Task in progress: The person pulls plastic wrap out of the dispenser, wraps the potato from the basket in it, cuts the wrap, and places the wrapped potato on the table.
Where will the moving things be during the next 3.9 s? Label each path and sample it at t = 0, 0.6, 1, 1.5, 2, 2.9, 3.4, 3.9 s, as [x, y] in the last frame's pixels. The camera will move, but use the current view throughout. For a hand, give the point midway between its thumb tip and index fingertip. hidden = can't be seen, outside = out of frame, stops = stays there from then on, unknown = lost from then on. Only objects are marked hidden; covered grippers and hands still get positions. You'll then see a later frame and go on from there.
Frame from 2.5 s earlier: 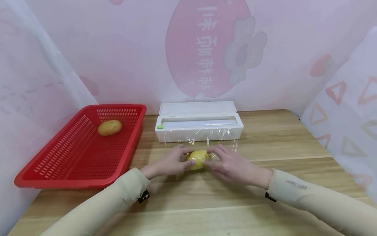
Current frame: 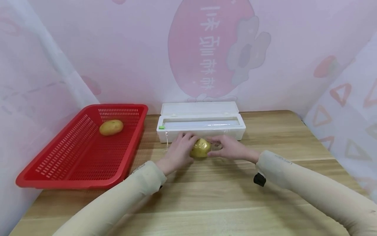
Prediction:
yellow potato: [200, 148] [199, 148] [199, 147] [199, 145] [199, 142] [199, 139] stops
left hand: [190, 148] [189, 146] [190, 146] [190, 145] [191, 142] [189, 139] stops
right hand: [199, 145] [196, 149] [196, 148] [196, 145] [196, 143] [199, 137] [198, 138] [199, 140]

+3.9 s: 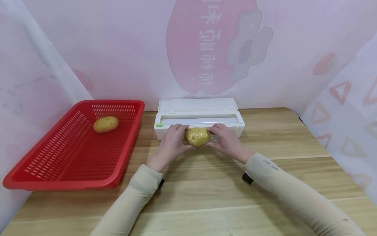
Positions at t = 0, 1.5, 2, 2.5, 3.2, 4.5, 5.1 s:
left hand: [186, 138] [187, 138] [187, 137] [187, 137] [187, 138] [183, 138] [174, 129]
right hand: [198, 138] [203, 137] [197, 136] [197, 138] [198, 139] [197, 140] [191, 133]

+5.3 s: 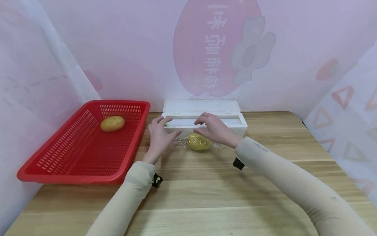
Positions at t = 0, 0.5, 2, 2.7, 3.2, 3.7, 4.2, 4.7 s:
green slide cutter: [164, 125] [164, 125] [163, 125] [166, 125] [166, 124] [168, 125] [172, 125] [179, 125]
right hand: [187, 128] [176, 120] [157, 126] [162, 126] [161, 125] [164, 126] [168, 126] [174, 126]

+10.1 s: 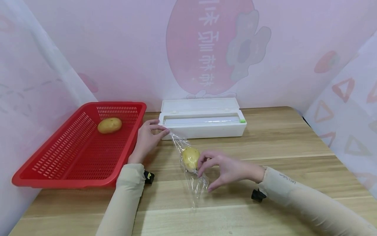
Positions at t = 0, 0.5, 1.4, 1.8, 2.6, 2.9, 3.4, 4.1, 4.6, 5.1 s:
clear plastic wrap sheet: [191, 163] [192, 161] [198, 161] stops
left hand: [161, 130] [161, 131] [160, 147] [162, 151] [157, 151] [157, 150] [157, 157] [156, 160] [157, 157] [158, 143]
right hand: [197, 184] [203, 177] [221, 159] [223, 154] [222, 164] [224, 165] [224, 163] [224, 161] [223, 160] [217, 149]

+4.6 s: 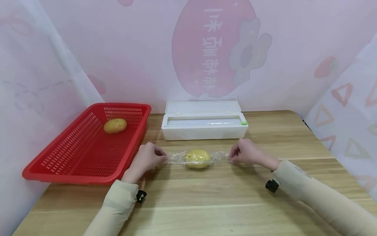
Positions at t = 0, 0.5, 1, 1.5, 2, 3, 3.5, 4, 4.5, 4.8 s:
clear plastic wrap sheet: [198, 158] [199, 159] [204, 162] [199, 168] stops
left hand: [161, 156] [162, 142] [186, 159] [189, 156] [189, 159] stops
right hand: [224, 160] [220, 149] [194, 151] [192, 155] stops

